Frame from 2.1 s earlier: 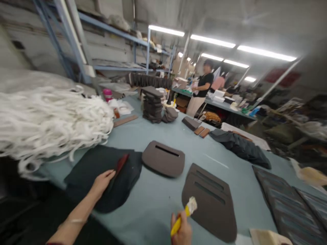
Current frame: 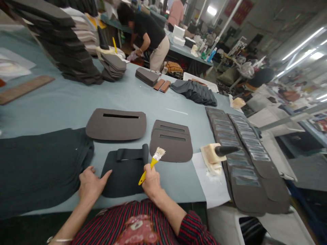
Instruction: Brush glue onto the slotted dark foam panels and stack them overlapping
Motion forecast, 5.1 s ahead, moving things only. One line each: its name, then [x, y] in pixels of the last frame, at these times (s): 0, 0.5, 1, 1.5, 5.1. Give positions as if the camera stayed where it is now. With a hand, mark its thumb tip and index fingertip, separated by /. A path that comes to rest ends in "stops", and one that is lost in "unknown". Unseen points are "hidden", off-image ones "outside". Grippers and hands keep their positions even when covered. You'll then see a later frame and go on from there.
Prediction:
yellow-handled glue brush: [152, 165] [158, 166] [159, 164] [185, 164] hidden
dark green fabric piece: [125, 173] [127, 175] [124, 176] [149, 169] [165, 149]
left hand: [112, 169]/[95, 165] [101, 177]/[99, 179] [110, 173]/[98, 174] [139, 155]/[134, 152] [115, 139]/[117, 131]
right hand: [149, 179]/[145, 171] [155, 179]/[151, 173] [154, 172]/[153, 167] [179, 168]/[177, 166] unknown

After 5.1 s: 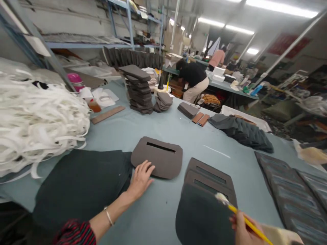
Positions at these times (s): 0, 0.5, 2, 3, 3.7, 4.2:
yellow-handled glue brush: hidden [142, 143] [131, 160] [164, 147] [177, 148] [153, 141]
left hand: [150, 178]/[154, 168] [152, 171]/[154, 164] [136, 141]/[139, 140] [148, 164]/[153, 159] stops

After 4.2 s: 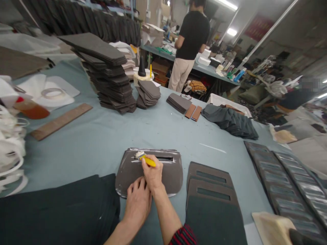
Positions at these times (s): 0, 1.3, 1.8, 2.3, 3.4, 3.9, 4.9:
yellow-handled glue brush: [146, 160] hidden [206, 204] outside outside outside outside
slotted dark foam panel: [149, 173] hidden hidden outside [214, 236] [216, 237] [214, 238]

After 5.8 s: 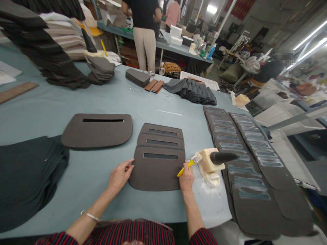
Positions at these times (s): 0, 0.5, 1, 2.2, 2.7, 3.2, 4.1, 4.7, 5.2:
yellow-handled glue brush: [189, 165] [188, 165] [188, 165] [189, 149] [190, 144] [187, 146] [191, 129] [161, 153] [131, 166]
dark green fabric piece with red-brown back: [28, 177] [28, 177] [28, 177] [28, 177] hidden hidden hidden outside outside
slotted dark foam panel: [157, 168] [157, 169] [157, 170] [157, 168] [159, 165] [159, 166] [162, 146] [163, 143] [163, 143]
slotted dark foam panel: [161, 142] [161, 142] [161, 142] [161, 140] [161, 142] [161, 142] [165, 125] stops
slotted dark foam panel: [162, 131] [162, 131] [162, 131] [163, 130] [162, 132] [162, 131] [165, 116] stops
left hand: [132, 166]/[134, 160] [132, 166]/[133, 160] [134, 166]/[134, 160] [139, 147]/[134, 143] [141, 142]/[137, 141] [143, 144]/[142, 139] [148, 126]/[146, 123] [23, 180]/[22, 180] [35, 174]/[14, 169]
right hand: [186, 169]/[183, 164] [186, 170]/[183, 164] [185, 170]/[182, 165] [181, 151]/[181, 151] [180, 143]/[183, 144] [179, 145]/[181, 147] [182, 127]/[185, 129] [150, 157]/[155, 158] [118, 173]/[124, 173]

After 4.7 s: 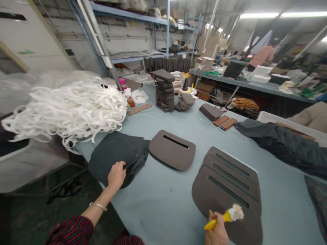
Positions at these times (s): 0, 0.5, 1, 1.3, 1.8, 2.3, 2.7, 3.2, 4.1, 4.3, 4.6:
yellow-handled glue brush: [224, 218] [188, 209] [181, 209] [175, 201] [176, 204] [176, 191] [199, 219] outside outside outside [219, 179]
dark green fabric piece with red-brown back: [118, 158] [113, 158] [113, 157] [112, 160] [146, 193] [146, 193] [157, 211] [215, 232] [216, 222] [220, 224] [211, 207]
left hand: [128, 165]/[127, 164] [134, 166]/[130, 156] [117, 148]/[116, 155] [127, 160]/[124, 165] [142, 183]/[145, 182] [138, 181]/[134, 180] [150, 193]/[149, 183] [199, 202]/[195, 206] [198, 198]/[195, 188] [195, 192]/[193, 193] [173, 167]/[175, 162]
right hand: [209, 213]/[212, 217] [175, 208]/[178, 211] [169, 208]/[171, 212] [163, 201]/[165, 204] [169, 216]/[167, 204] [171, 197]/[170, 195] [194, 223]/[190, 218] outside outside [255, 233]/[260, 235] [214, 177]/[216, 173]

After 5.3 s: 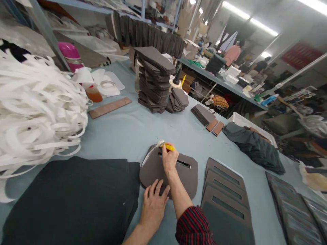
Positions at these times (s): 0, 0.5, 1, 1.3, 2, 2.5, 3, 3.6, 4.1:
yellow-handled glue brush: [167, 146] [213, 171] [180, 184] [151, 194] [167, 205] [181, 176] [199, 173] [196, 170] [183, 162]
left hand: [165, 196]/[169, 187] [166, 196]/[171, 186] [167, 187]/[168, 181] [153, 161]/[154, 160] [152, 172]/[156, 171] [166, 188]/[171, 179] stops
right hand: [161, 146]/[161, 146] [214, 169]/[212, 171] unknown

